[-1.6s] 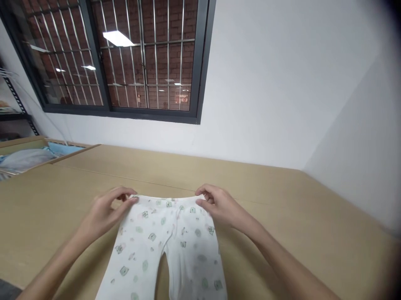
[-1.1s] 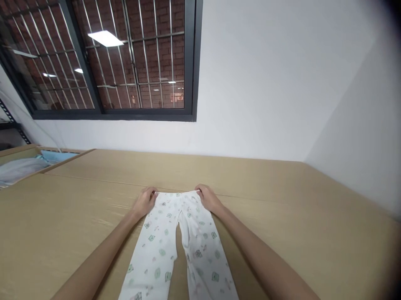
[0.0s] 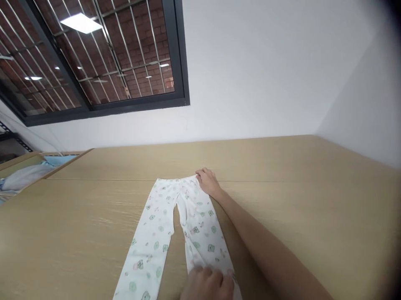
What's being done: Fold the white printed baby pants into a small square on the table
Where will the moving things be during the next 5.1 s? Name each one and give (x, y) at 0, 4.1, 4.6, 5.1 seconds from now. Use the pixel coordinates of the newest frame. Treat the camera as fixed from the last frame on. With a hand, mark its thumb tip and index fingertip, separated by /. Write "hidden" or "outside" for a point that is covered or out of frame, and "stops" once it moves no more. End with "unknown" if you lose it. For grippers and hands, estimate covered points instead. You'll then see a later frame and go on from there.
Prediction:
white printed baby pants: (177, 227) (179, 240) (178, 240) (175, 239)
right hand: (198, 175)/(195, 174) (171, 204)/(165, 189) unknown

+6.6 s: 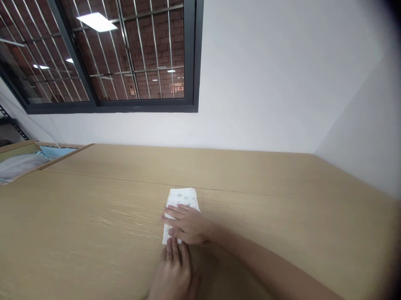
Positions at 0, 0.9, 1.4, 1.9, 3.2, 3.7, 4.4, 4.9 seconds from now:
white printed baby pants: (181, 213) (181, 214) (184, 209) (182, 198) (181, 198) (183, 197) (190, 203) (190, 207)
left hand: (191, 268)/(183, 244) (176, 247)/(178, 242) (170, 224)/(170, 225) unknown
right hand: (171, 232)/(161, 218) (188, 235)/(184, 216) (204, 240)/(193, 224) (192, 191)/(193, 196) (186, 201)/(184, 188) (186, 210)/(187, 189) (193, 183)/(199, 178) (196, 191)/(195, 183)

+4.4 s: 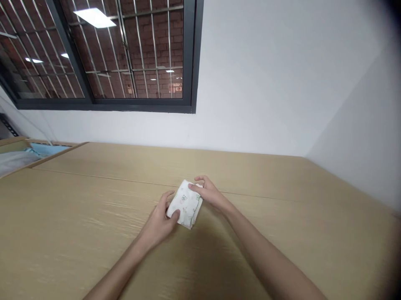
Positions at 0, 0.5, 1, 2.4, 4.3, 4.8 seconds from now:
left hand: (177, 210)/(174, 192) (174, 220)/(175, 209) (193, 243)/(192, 227) (178, 210)/(171, 218) unknown
right hand: (189, 184)/(195, 179) (191, 193)/(191, 184) (168, 221)/(166, 232) (191, 193)/(185, 190) unknown

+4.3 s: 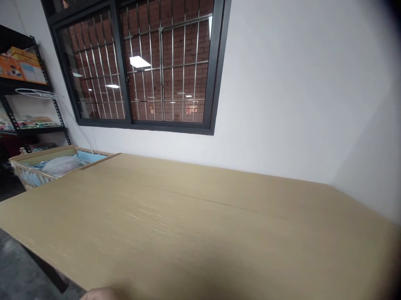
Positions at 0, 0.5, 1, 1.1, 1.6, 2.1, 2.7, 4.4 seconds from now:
white printed baby pants: hidden hidden (202, 258) (207, 257) (205, 244) (203, 240) (204, 237) (201, 241)

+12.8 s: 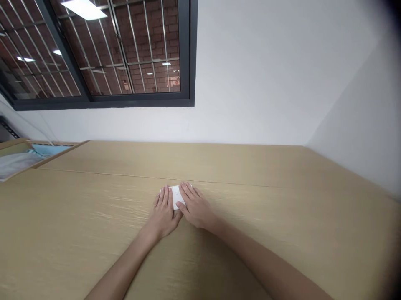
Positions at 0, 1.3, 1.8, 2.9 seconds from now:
white printed baby pants: (177, 197) (183, 197) (185, 204) (185, 205)
left hand: (180, 208)/(170, 190) (175, 199)/(171, 187) (185, 214)/(185, 203) (175, 201)/(174, 208)
right hand: (177, 202)/(178, 186) (190, 181)/(193, 173) (189, 177)/(186, 165) (194, 187)/(190, 177)

